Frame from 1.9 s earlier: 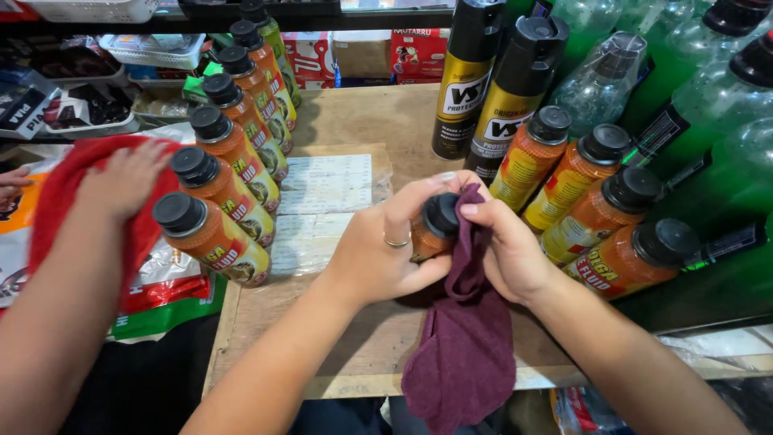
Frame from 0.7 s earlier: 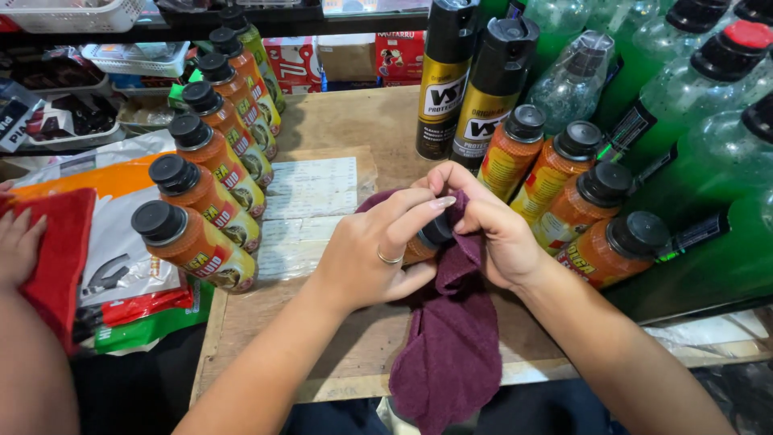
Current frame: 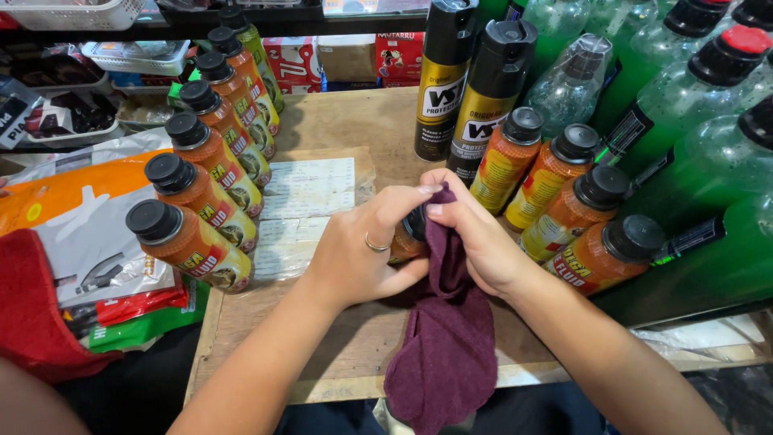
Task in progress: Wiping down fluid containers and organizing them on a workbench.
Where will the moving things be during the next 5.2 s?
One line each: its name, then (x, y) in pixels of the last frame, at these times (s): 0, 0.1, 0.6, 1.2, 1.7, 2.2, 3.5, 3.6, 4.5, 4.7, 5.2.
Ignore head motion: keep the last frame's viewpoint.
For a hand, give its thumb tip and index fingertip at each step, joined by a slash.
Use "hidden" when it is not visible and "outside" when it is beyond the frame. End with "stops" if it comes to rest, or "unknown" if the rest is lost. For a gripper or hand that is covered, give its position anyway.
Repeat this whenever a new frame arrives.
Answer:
orange fluid bottle with black cap: (408, 237) (410, 237) (412, 236) (413, 241) (414, 237) (410, 237) (412, 224) (411, 218) (419, 241) (413, 237) (396, 229)
purple cloth: (444, 329) (445, 329) (444, 332) (445, 332) (443, 332) (446, 328) (456, 319) (456, 317) (462, 320) stops
left hand: (433, 252)/(429, 189) (433, 251)/(428, 189) (433, 251)/(429, 188) (440, 254)/(436, 192) (435, 252)/(431, 187) (434, 250)/(433, 187) (445, 233)/(436, 173) (445, 232)/(424, 166) (451, 251)/(461, 194) (444, 246)/(448, 188) (424, 224)/(402, 174)
right hand: (431, 206)/(422, 184) (434, 207)/(423, 184) (445, 217)/(428, 181) (437, 212)/(426, 188) (445, 218)/(428, 184) (434, 211)/(423, 184) (439, 190)/(425, 177) (442, 187)/(428, 173) (489, 195)/(428, 172) (486, 198)/(441, 163) (414, 217)/(413, 181)

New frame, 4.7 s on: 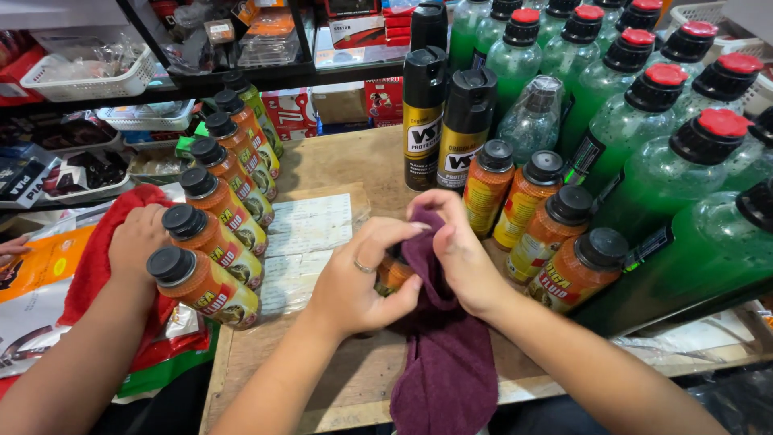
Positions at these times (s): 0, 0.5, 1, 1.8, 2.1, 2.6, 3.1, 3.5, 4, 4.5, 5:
orange fluid bottle with black cap: (393, 271) (377, 264) (378, 267) (387, 271) (384, 269) (389, 264) (392, 264) (390, 266) (383, 270) stops
left hand: (423, 276)/(421, 224) (403, 257)/(380, 214) (410, 269)/(381, 221) (415, 278)/(395, 228) (413, 273)/(384, 222) (412, 274)/(384, 226) (416, 275)/(386, 226) (416, 276)/(385, 229) (418, 280)/(379, 226) (414, 279)/(380, 227) (412, 276)/(373, 222)
right hand: (452, 232)/(416, 200) (392, 252)/(388, 220) (395, 270)/(388, 230) (399, 256)/(412, 245) (399, 256)/(397, 236) (403, 262)/(424, 234) (411, 266)/(423, 229) (407, 263)/(403, 233) (398, 261)/(394, 235) (393, 257)/(404, 242) (401, 251)/(385, 237)

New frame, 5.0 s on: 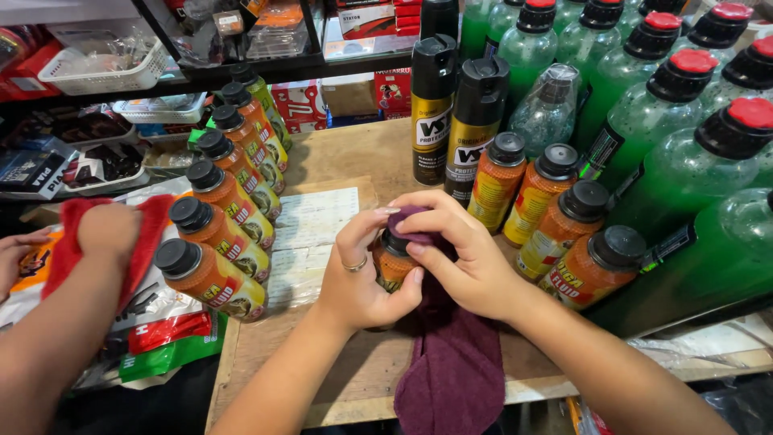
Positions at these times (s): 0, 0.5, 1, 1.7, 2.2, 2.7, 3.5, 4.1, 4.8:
orange fluid bottle with black cap: (394, 261) (395, 259) (392, 260) (391, 257) (394, 254) (388, 254) (385, 251) (390, 250) (393, 242)
purple cloth: (453, 344) (450, 345) (450, 343) (449, 340) (448, 338) (445, 335) (426, 325) (426, 324) (439, 329)
right hand: (412, 244)/(396, 229) (406, 243)/(420, 226) (409, 266)/(399, 217) (418, 240)/(394, 209) (413, 237)/(416, 227) (406, 240)/(399, 210) (406, 243)/(395, 204) (413, 234)/(399, 208) (419, 229)/(404, 201)

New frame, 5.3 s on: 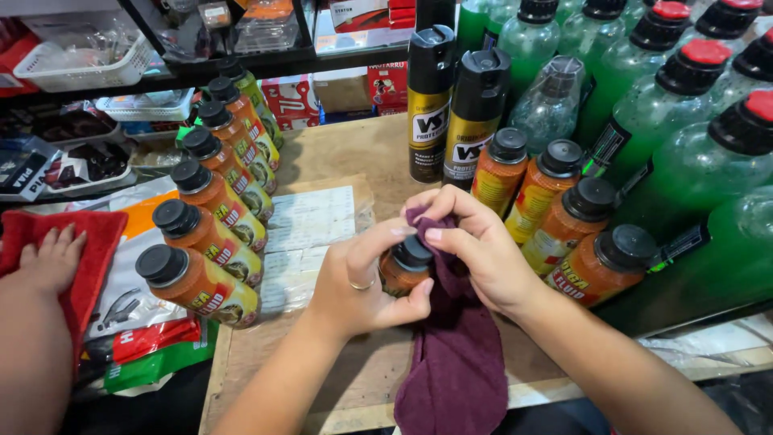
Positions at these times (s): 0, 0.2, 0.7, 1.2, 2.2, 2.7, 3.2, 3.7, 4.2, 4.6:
orange fluid bottle with black cap: (403, 268) (407, 270) (407, 272) (409, 240) (393, 240) stops
left hand: (433, 277)/(400, 231) (435, 280)/(404, 234) (434, 279)/(406, 235) (437, 260)/(412, 215) (421, 254)/(400, 206) (421, 259)/(402, 209) (423, 258)/(404, 210) stops
right hand: (430, 235)/(430, 227) (428, 231)/(434, 229) (423, 229)/(437, 238) (449, 209)/(449, 209) (412, 237)/(420, 208) (411, 236)/(430, 216) (410, 235)/(431, 220) (409, 233)/(421, 224) (410, 234)/(434, 229) (409, 233)/(421, 210)

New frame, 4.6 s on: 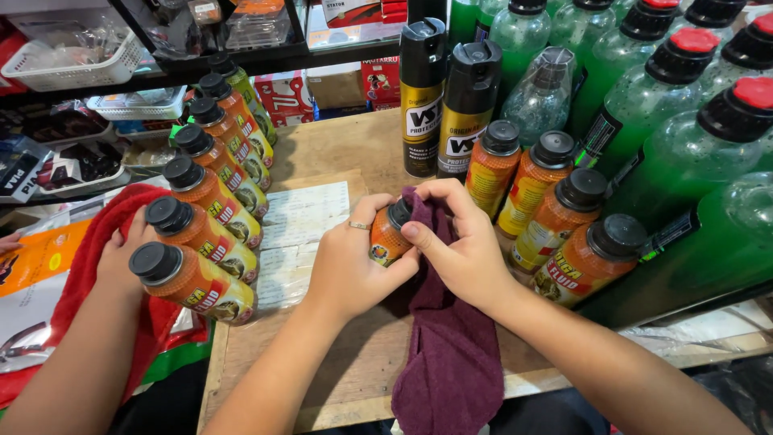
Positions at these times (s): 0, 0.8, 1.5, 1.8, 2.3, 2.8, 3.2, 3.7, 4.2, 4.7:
right hand: (401, 223)/(412, 200) (399, 225)/(420, 214) (402, 221)/(407, 202) (404, 220)/(407, 209) (405, 220)/(411, 212) (406, 215)/(413, 205) (397, 232)/(391, 187) (399, 226)/(407, 205) (398, 229)/(415, 210) (399, 226)/(404, 199)

